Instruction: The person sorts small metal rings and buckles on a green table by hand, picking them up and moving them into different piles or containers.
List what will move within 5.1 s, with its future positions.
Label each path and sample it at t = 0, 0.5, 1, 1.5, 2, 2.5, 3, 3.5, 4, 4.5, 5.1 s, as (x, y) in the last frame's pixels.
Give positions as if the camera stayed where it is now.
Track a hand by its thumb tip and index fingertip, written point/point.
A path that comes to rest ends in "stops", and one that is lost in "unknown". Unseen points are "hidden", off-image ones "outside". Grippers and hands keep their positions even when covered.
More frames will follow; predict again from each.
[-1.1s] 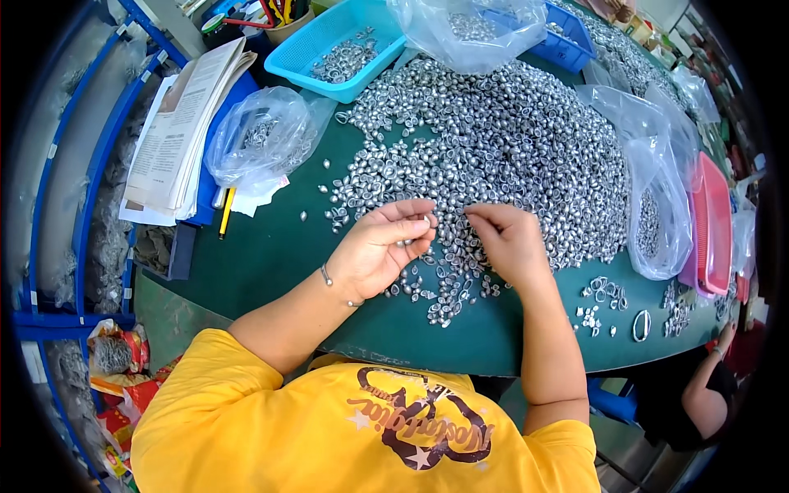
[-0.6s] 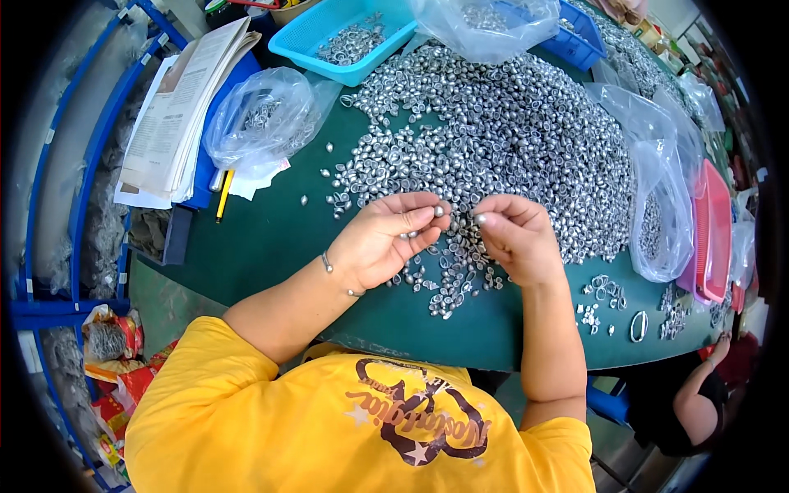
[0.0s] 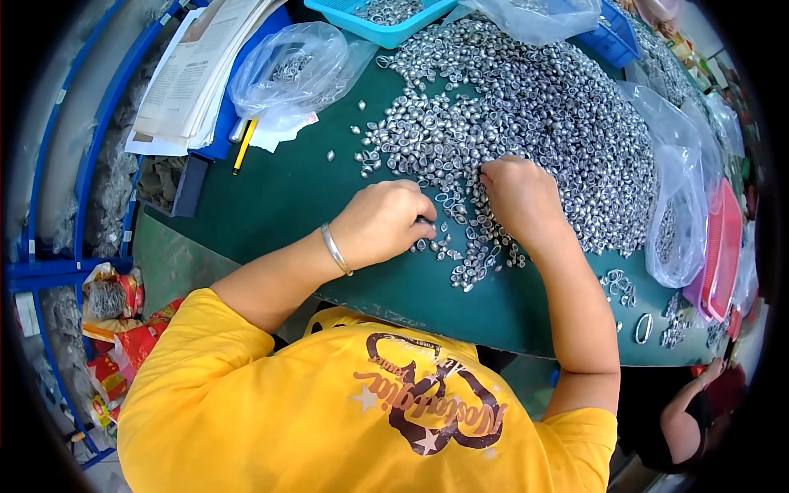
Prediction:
handful of small silver metal pieces: (423, 221) (414, 201) (405, 180) hidden hidden hidden hidden hidden (368, 167) (364, 166) (360, 166)
handful of small silver metal pieces: (514, 196) (516, 197) (533, 205) (521, 211) (509, 217) (506, 219) (503, 221) hidden hidden hidden hidden
left hand: (429, 230)/(427, 217) (426, 226)/(424, 214) (433, 195)/(427, 187) (435, 206)/(433, 197) (437, 203)/(435, 197) (428, 174)/(440, 180) (435, 214)/(436, 206) (434, 233)/(441, 225) (371, 142)/(390, 155) (409, 210)/(409, 196) (395, 176)/(394, 175)
right hand: (491, 177)/(496, 179) (518, 177)/(500, 165) (526, 180)/(516, 183) (473, 207)/(471, 200) (496, 184)/(490, 185) (460, 215)/(462, 210) (471, 219)/(468, 207) (470, 228)/(459, 222) (462, 217)/(465, 213) (429, 201)/(425, 195) (436, 212)/(425, 204)

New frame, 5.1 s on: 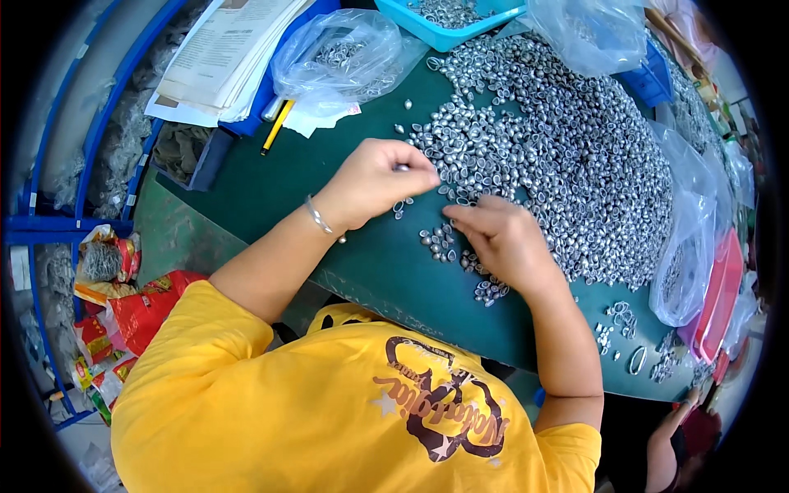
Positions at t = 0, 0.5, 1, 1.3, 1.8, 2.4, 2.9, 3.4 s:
handful of small silver metal pieces: (402, 168) (393, 174) (383, 182) (395, 182) (412, 182) (420, 182) (426, 182) (412, 176)
handful of small silver metal pieces: hidden (512, 242) (525, 206) hidden hidden hidden hidden hidden
left hand: (437, 184)/(434, 182) (445, 193)/(441, 190) (399, 158)/(397, 166) (447, 196)/(450, 191) (437, 169)/(439, 168) (449, 233)/(449, 225) (458, 202)/(458, 200) (431, 208)/(439, 198)
right hand: (469, 225)/(459, 216) (490, 213)/(482, 215) (498, 195)/(496, 202) (481, 199)/(482, 197) (482, 199)/(480, 193) (486, 221)/(482, 215) stops

